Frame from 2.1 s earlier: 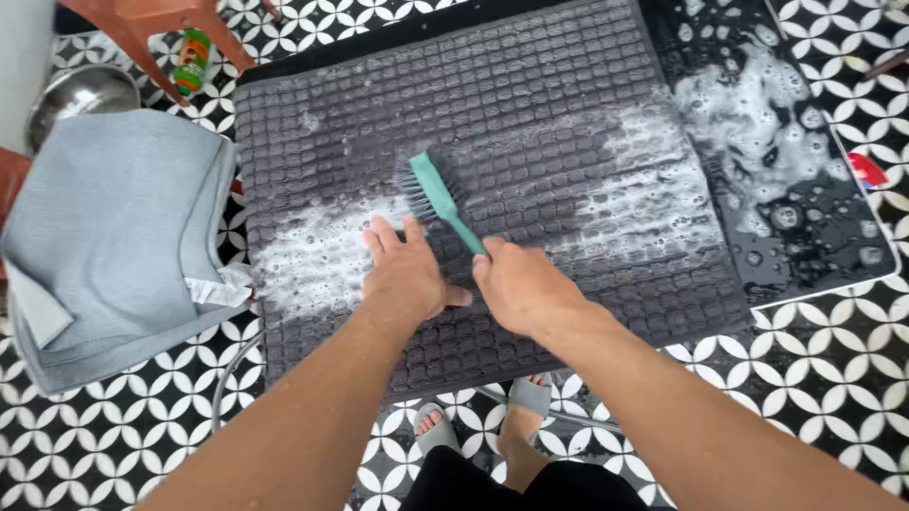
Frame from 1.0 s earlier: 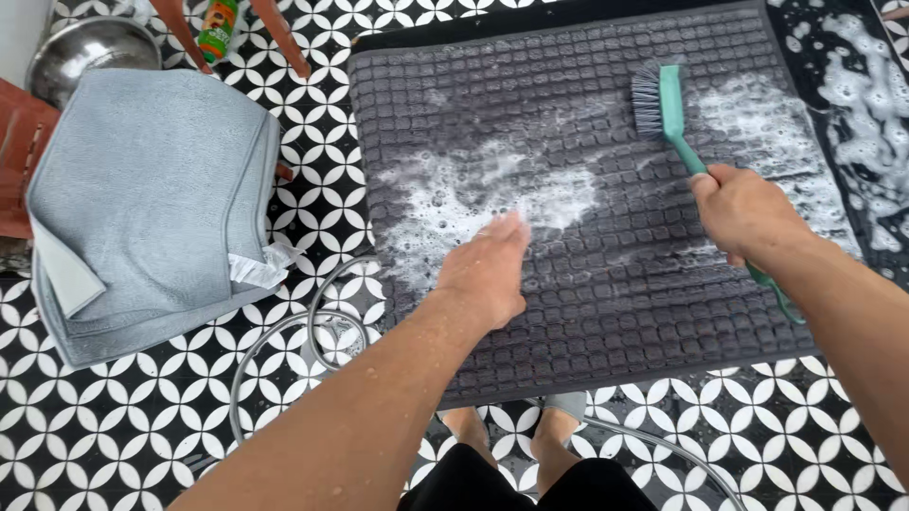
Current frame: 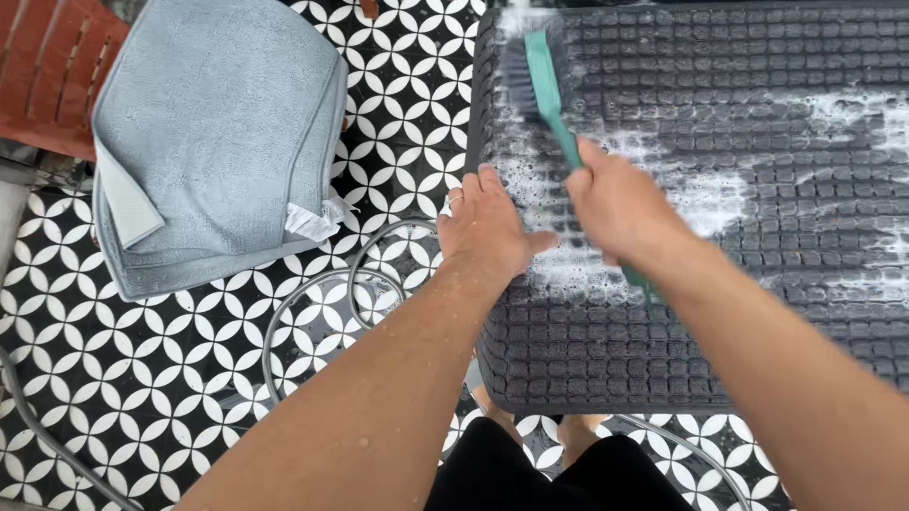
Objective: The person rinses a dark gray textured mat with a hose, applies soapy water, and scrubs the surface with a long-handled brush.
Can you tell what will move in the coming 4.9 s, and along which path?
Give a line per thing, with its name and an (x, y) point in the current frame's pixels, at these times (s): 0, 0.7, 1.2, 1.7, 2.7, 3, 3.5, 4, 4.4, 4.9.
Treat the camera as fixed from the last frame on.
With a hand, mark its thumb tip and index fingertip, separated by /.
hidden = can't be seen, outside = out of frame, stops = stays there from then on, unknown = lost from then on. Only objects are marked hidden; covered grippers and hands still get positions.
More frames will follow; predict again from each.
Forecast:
green long-handled scrub brush: (574, 156) (599, 309) (617, 346) (633, 384) (760, 213) (753, 366) (780, 300) (796, 214) (817, 114) (855, 119)
left hand: (559, 245)/(487, 168) (515, 263)/(498, 144) (506, 275)/(528, 151) (510, 271)/(532, 142) (650, 264)/(666, 134) (643, 253)/(661, 124) (636, 241)/(646, 123) (706, 234)/(704, 114) (693, 245)/(693, 137) (682, 247)/(678, 133)
right hand: (586, 188)/(584, 156) (591, 298)/(593, 259) (613, 340)/(616, 307) (632, 379)/(637, 344) (767, 247)/(768, 203) (773, 380)/(764, 330) (799, 348)/(784, 303) (819, 268)/(812, 226) (826, 165)/(820, 134) (863, 179)/(857, 147)

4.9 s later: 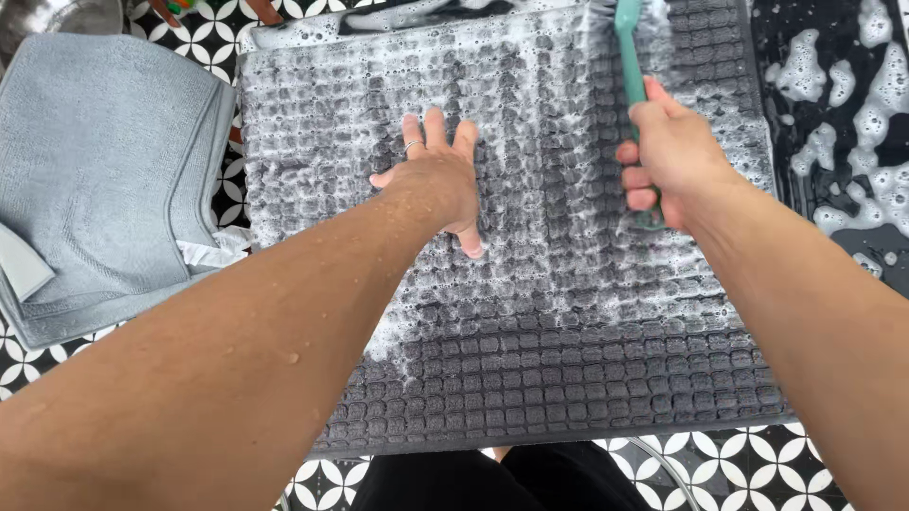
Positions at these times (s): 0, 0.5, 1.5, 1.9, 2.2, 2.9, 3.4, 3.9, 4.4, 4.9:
green long-handled scrub brush: (633, 85) (751, 135) (782, 250) (774, 305) (708, 53) (713, 279) (833, 286) (776, 329) (702, 362) (630, 446)
left hand: (477, 256)/(464, 127) (631, 215)/(631, 75) (608, 225)/(591, 102) (604, 235)/(591, 110) (608, 242)/(601, 108) (585, 258)/(581, 119) (605, 244)/(625, 183) (572, 355)/(592, 233) (575, 359)/(589, 240) (555, 364)/(552, 248)
right hand: (644, 154)/(652, 113) (761, 187)/(755, 146) (796, 274)/(777, 243) (782, 307)/(770, 261) (736, 113)/(731, 88) (732, 344)/(718, 330) (849, 351)/(816, 349) (782, 404)/(777, 372) (703, 428)/(698, 391) outside/(634, 474)

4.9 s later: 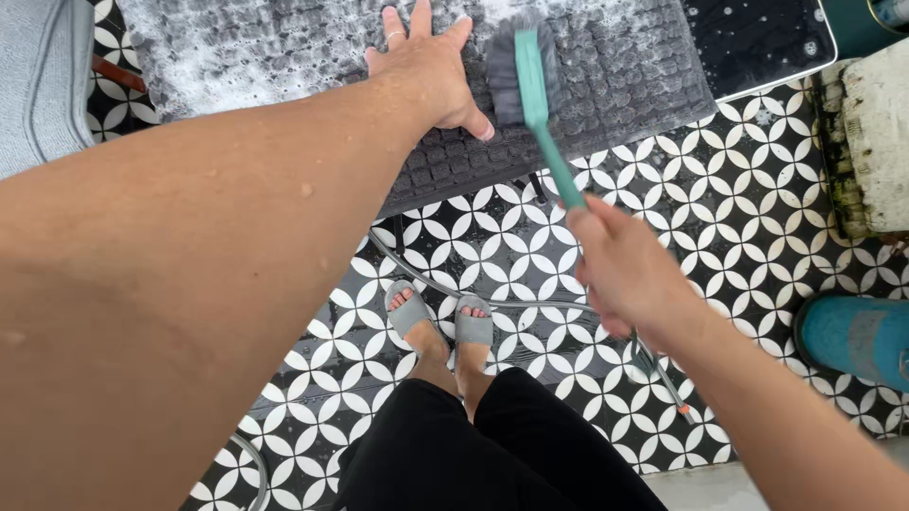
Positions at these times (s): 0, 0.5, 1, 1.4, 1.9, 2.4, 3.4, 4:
green long-handled scrub brush: (564, 182) (572, 217) (556, 233) (486, 234) (404, 247) (348, 308) (422, 267) (321, 108)
left hand: (489, 151)/(470, 36) (484, 167)/(446, 90) (430, 161)/(430, 73) (387, 160)/(364, 73) (286, 198)/(271, 120) (252, 214)/(190, 131) (244, 214)/(184, 137) (275, 211)/(225, 140)
right hand: (579, 227)/(573, 224) (588, 228)/(571, 231) (559, 232)/(565, 271) (501, 246)/(504, 282) (402, 247)/(414, 285) (335, 296)/(359, 318) (422, 280)/(458, 316) (337, 130)/(376, 171)

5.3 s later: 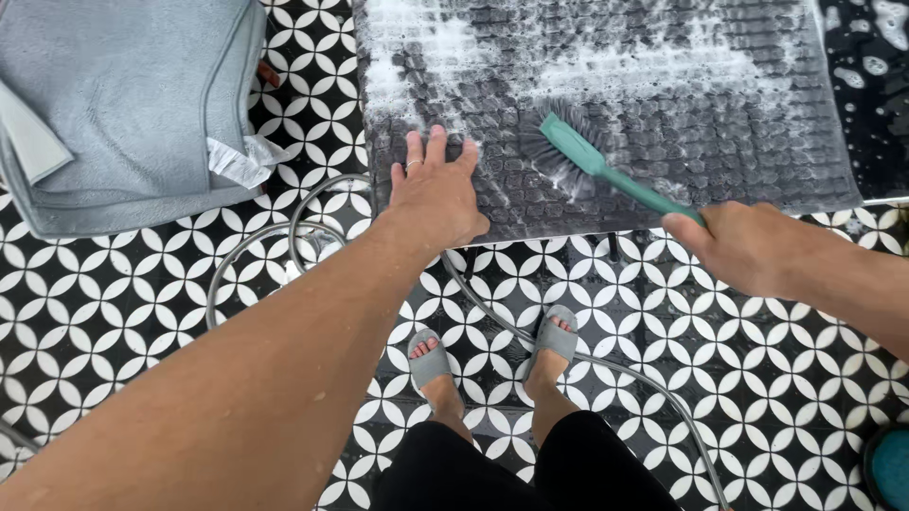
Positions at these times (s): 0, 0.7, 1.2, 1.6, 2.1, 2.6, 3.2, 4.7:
green long-handled scrub brush: (656, 200) (782, 225) (908, 154) (879, 246) outside outside (897, 200) outside
left hand: (467, 225)/(471, 144) (524, 213)/(424, 138) (549, 208)/(487, 150) (574, 203)/(549, 184) (563, 224)/(544, 189) (561, 223)/(539, 190) (559, 224)/(536, 189) (532, 260)/(513, 210)
right hand: (676, 225)/(713, 269) (809, 244)/(862, 274) (902, 182)/outside (903, 249)/outside outside outside (908, 208)/(865, 205) (898, 158)/outside

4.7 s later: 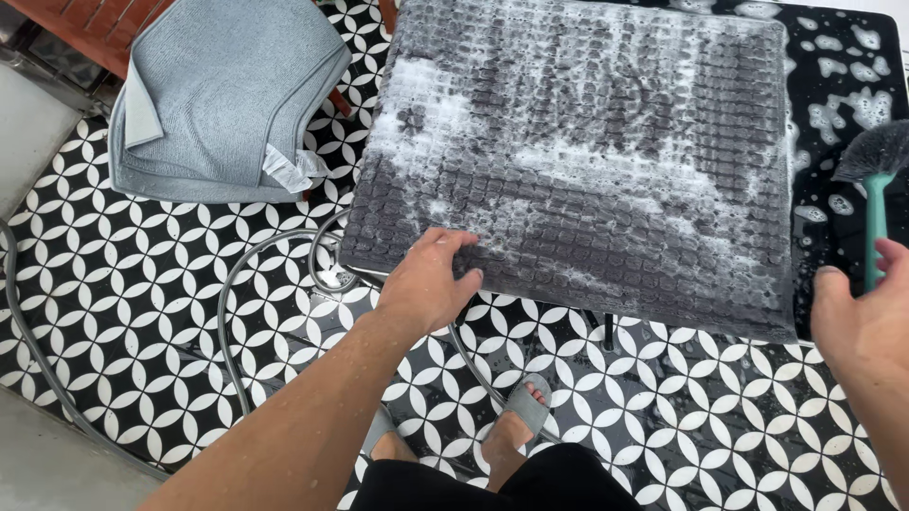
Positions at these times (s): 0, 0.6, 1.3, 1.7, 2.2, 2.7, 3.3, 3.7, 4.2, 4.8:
left hand: (474, 287)/(469, 243) (22, 384)/(14, 404) outside outside outside outside outside outside outside (94, 394)/(113, 385)
right hand: (826, 268)/(882, 250) (110, 318)/(126, 310) outside outside outside outside outside outside outside (51, 481)/(93, 470)

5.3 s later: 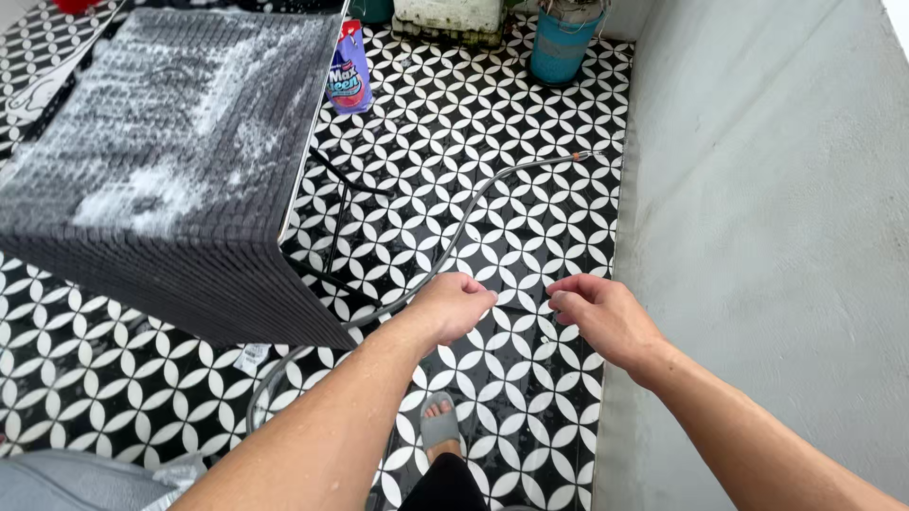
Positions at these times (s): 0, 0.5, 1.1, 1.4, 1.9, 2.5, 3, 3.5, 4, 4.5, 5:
gray water hose with orange connector: (391, 307) (391, 307) (391, 307) (391, 307) (536, 153) (573, 144) (623, 159) (610, 90) (547, 95) (530, 104) (502, 87)
left hand: (491, 289)/(482, 299) (598, 108)/(583, 121) (623, 62)/(613, 72) (598, 92)/(595, 102) (536, 161)/(523, 164) (570, 138)/(556, 146) (568, 125)/(567, 135) (494, 137)/(496, 142) (419, 104)/(421, 108) (409, 111)/(405, 118) (398, 115)/(397, 122)
right hand: (558, 294)/(550, 294) (652, 110)/(643, 121) (670, 53)/(660, 65) (627, 81)/(622, 91) (545, 139)/(544, 146) (565, 125)/(563, 138) (591, 111)/(596, 133) (553, 71)/(568, 95) (476, 70)/(476, 86) (453, 77)/(452, 87) (437, 91)/(447, 100)

